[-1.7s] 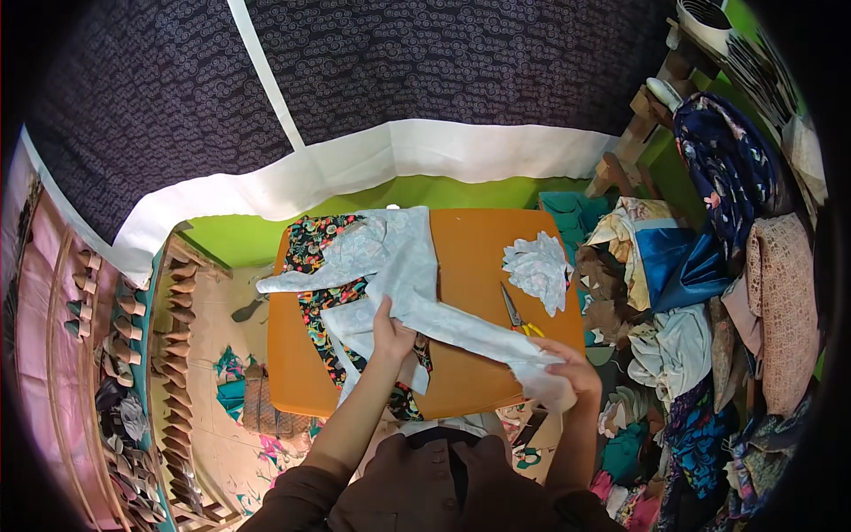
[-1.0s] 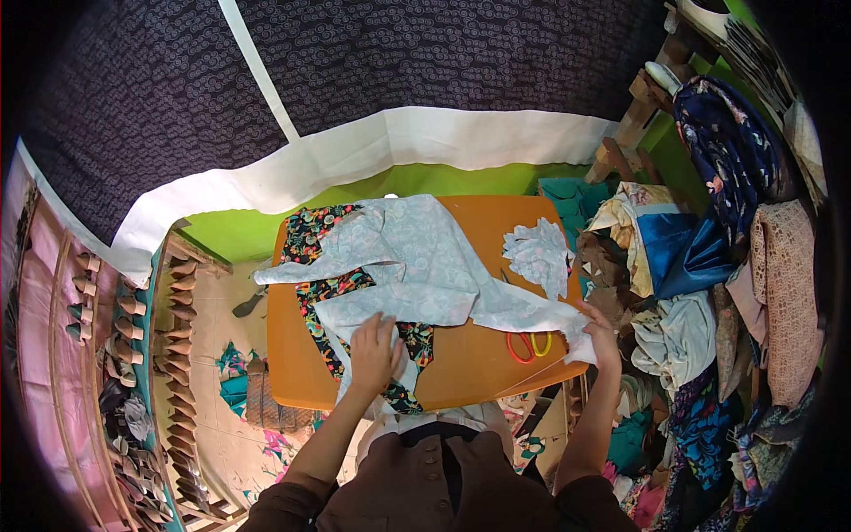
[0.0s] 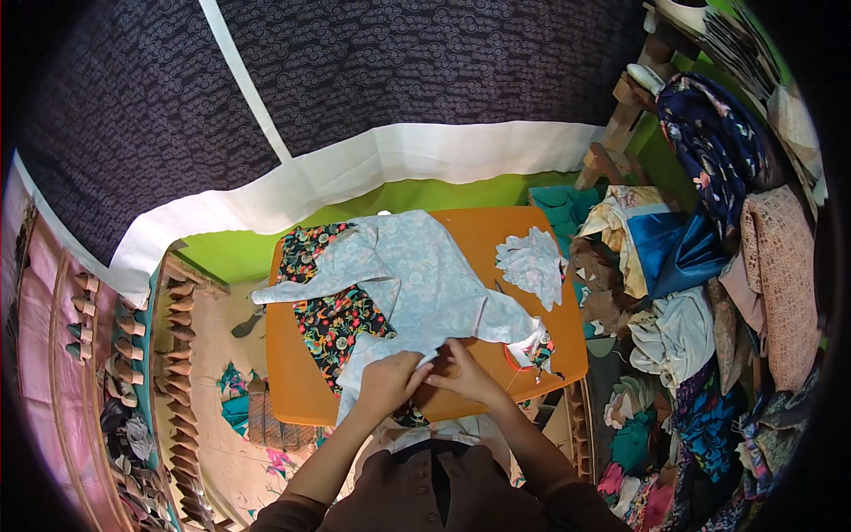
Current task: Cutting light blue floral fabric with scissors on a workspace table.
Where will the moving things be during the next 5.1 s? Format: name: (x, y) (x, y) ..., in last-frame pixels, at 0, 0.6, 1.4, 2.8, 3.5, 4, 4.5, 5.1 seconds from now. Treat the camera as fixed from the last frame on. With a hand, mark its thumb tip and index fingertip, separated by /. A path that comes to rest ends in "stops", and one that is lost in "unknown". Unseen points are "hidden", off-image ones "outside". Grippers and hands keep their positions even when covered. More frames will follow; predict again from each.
light blue floral fabric: (410, 286) (412, 300) (423, 327) (431, 320) (421, 331) stops
scissors with red and yellow handles: (516, 359) (516, 359) (516, 359) (516, 326) (539, 399) (540, 422) (524, 422) (523, 430)
left hand: (427, 366)/(418, 362) (428, 390)/(427, 408) (422, 412)/(430, 399) (419, 410)/(426, 392) (448, 425)/(457, 413) (443, 427)/(447, 416) (481, 418)/(466, 410) (478, 424)/(448, 416)
right hand: (429, 379)/(438, 352) (479, 367)/(467, 347) (503, 418)/(482, 400) (516, 348)/(527, 329) (547, 400)/(532, 408) (550, 417)/(531, 425) (527, 422)/(516, 429) (526, 427)/(523, 438)

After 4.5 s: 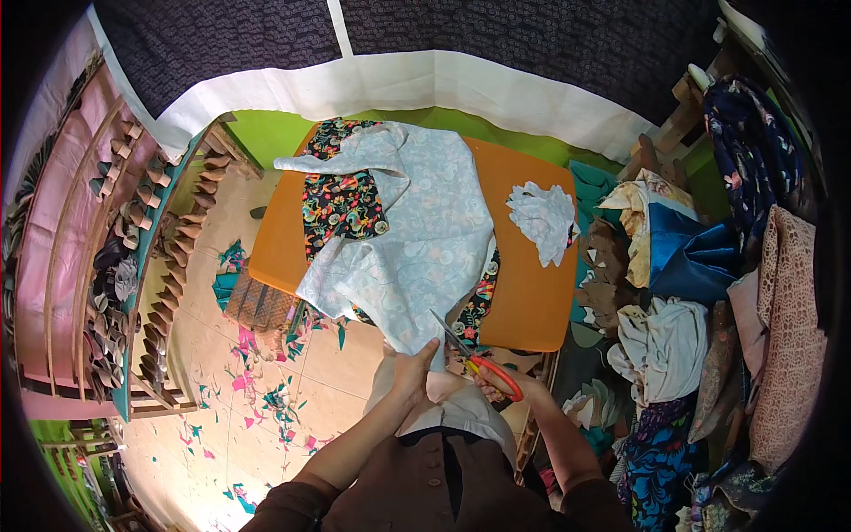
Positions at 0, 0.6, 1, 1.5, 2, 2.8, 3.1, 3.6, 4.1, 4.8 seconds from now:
scissors with red and yellow handles: (473, 360) (468, 367) (467, 369) (462, 367) (462, 364) (453, 358) (474, 363) (492, 370) (454, 361) (440, 363)
left hand: (434, 341)/(425, 331) (430, 348)/(406, 331) (425, 349)/(405, 331) (436, 349)/(422, 340) (429, 339)/(414, 328) (427, 343)/(408, 329) (402, 329)/(396, 319) (406, 331)/(393, 314) (404, 341)/(384, 322) (405, 340)/(388, 322)
right hand: (479, 367)/(467, 374) (475, 372)/(469, 386) (471, 377)/(472, 387) (467, 363)/(461, 382) (463, 369)/(469, 384) (464, 360)/(446, 370) (486, 365)/(466, 381) (511, 372)/(487, 391) (460, 365)/(458, 384) (450, 367)/(443, 387)

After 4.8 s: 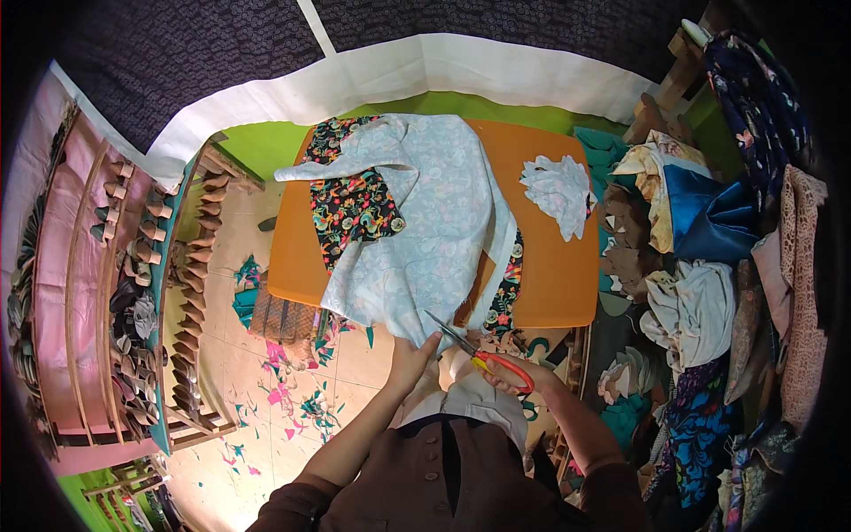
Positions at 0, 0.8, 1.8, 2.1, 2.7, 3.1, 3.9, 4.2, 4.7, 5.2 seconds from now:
scissors with red and yellow handles: (477, 355) (465, 352) (449, 347) (442, 345) (432, 348) (423, 348) (426, 344) (425, 343) (422, 342) (409, 331)
left hand: (438, 336)/(418, 319) (434, 337)/(417, 316) (421, 336)/(409, 323) (408, 324)/(404, 313) (406, 318)/(402, 316) (399, 323)/(394, 323) (404, 329)/(400, 313) (404, 328)/(401, 314) (397, 300)/(393, 287) (397, 286)/(388, 271)
right hand: (487, 358)/(482, 378) (477, 347)/(467, 378) (465, 347)/(448, 374) (458, 343)/(436, 372) (443, 348)/(428, 370) (430, 348)/(418, 369) (435, 344)/(418, 365) (434, 345)/(418, 365) (424, 349)/(416, 358) (410, 346)/(398, 340)

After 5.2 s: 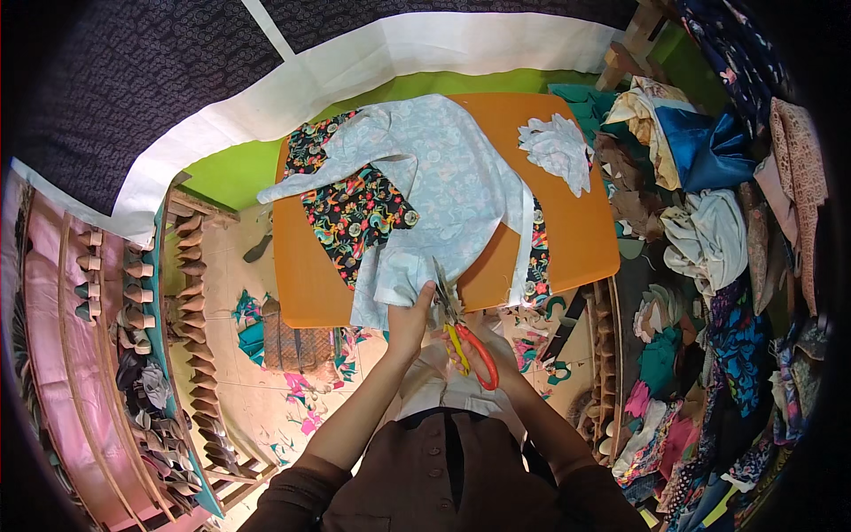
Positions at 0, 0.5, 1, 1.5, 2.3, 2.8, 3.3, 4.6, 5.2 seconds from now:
light blue floral fabric: (423, 211) (424, 211) (423, 210) (423, 210) (423, 214) (429, 223) (427, 229) (452, 229) (459, 220)
scissors with red and yellow handles: (453, 326) (451, 324) (451, 327) (451, 328) (490, 353) (554, 319) (587, 289) (629, 229) (575, 279)
left hand: (431, 283)/(414, 269) (426, 286)/(412, 275) (428, 285)/(411, 271) (424, 281)/(412, 270) (412, 299)/(423, 297) (472, 322)/(499, 327) (432, 296)/(452, 287) (540, 358)/(538, 354) (543, 347)/(546, 339)
right hand: (463, 341)/(442, 338) (462, 332)/(440, 345) (462, 335)/(444, 349) (464, 338)/(437, 347) (521, 354)/(489, 377) (546, 322)/(529, 329) (563, 317)/(567, 302) (618, 239)/(620, 235) (561, 314)/(567, 298)

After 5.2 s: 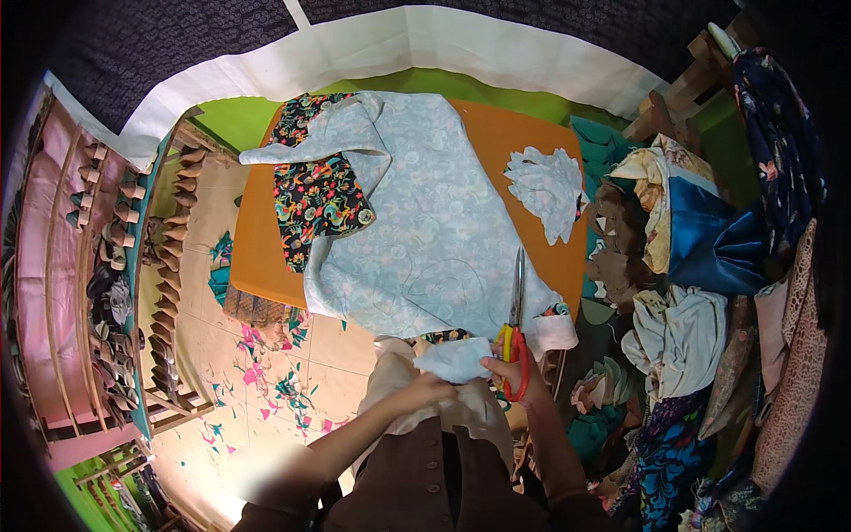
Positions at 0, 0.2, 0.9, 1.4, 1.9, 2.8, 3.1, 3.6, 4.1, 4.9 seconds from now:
light blue floral fabric: (412, 233) (408, 232) (396, 249) (367, 198) (355, 102) (387, 191) (390, 199) (391, 204) (392, 203) (385, 202)
scissors with red and yellow handles: (513, 331) (500, 342) (486, 378) (568, 286) (556, 12) (555, 232) (531, 282) (492, 350) (492, 352) (485, 327)
left hand: (454, 386)/(464, 378) (381, 337)/(398, 335) (339, 354)/(341, 337) (320, 259)/(328, 248) (267, 97)/(274, 90) (391, 294)/(379, 272) (380, 306)/(368, 288) (393, 318)/(398, 314) (436, 289)/(444, 294) (437, 309)/(447, 317)
right hand: (484, 361)/(498, 347) (479, 379)/(488, 360) (461, 391)/(473, 379) (524, 300)/(544, 276) (507, 19)/(516, 8) (540, 242)/(540, 236) (527, 283)/(524, 291) (493, 360)/(493, 372) (494, 363)/(480, 368) (491, 329)/(488, 344)

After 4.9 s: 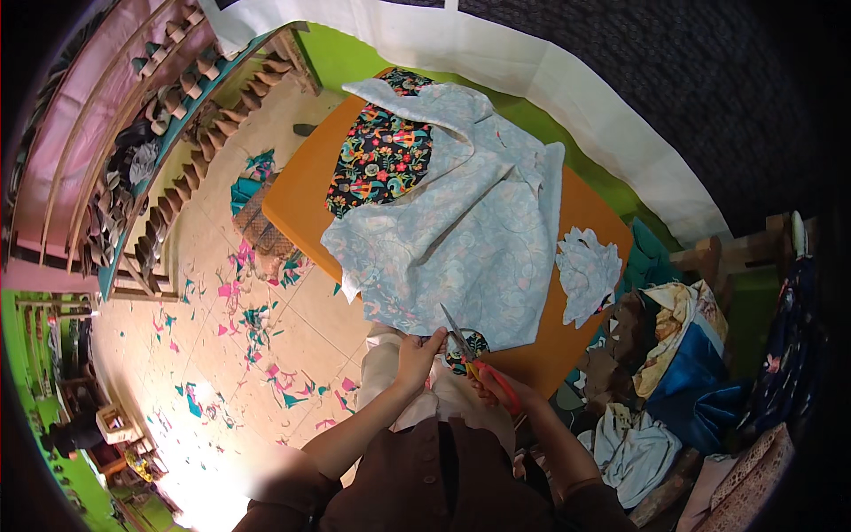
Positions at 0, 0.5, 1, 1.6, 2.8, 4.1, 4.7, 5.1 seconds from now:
scissors with red and yellow handles: (475, 366) (480, 363) (478, 352) (473, 353) (467, 350) (462, 353) (449, 352) (448, 348)
left hand: (442, 329)/(446, 340) (436, 327)/(440, 333) (442, 331)/(441, 352) (441, 336)/(438, 353) (428, 342)/(425, 336) (414, 330)/(414, 326) (410, 334)/(411, 329) (411, 336)/(411, 332)
right hand: (480, 370)/(468, 381) (484, 365)/(484, 382) (489, 353)/(471, 367) (494, 347)/(469, 372) (484, 343)/(475, 374) (470, 353)/(473, 373) (455, 349)/(462, 371) (453, 347)/(459, 368)

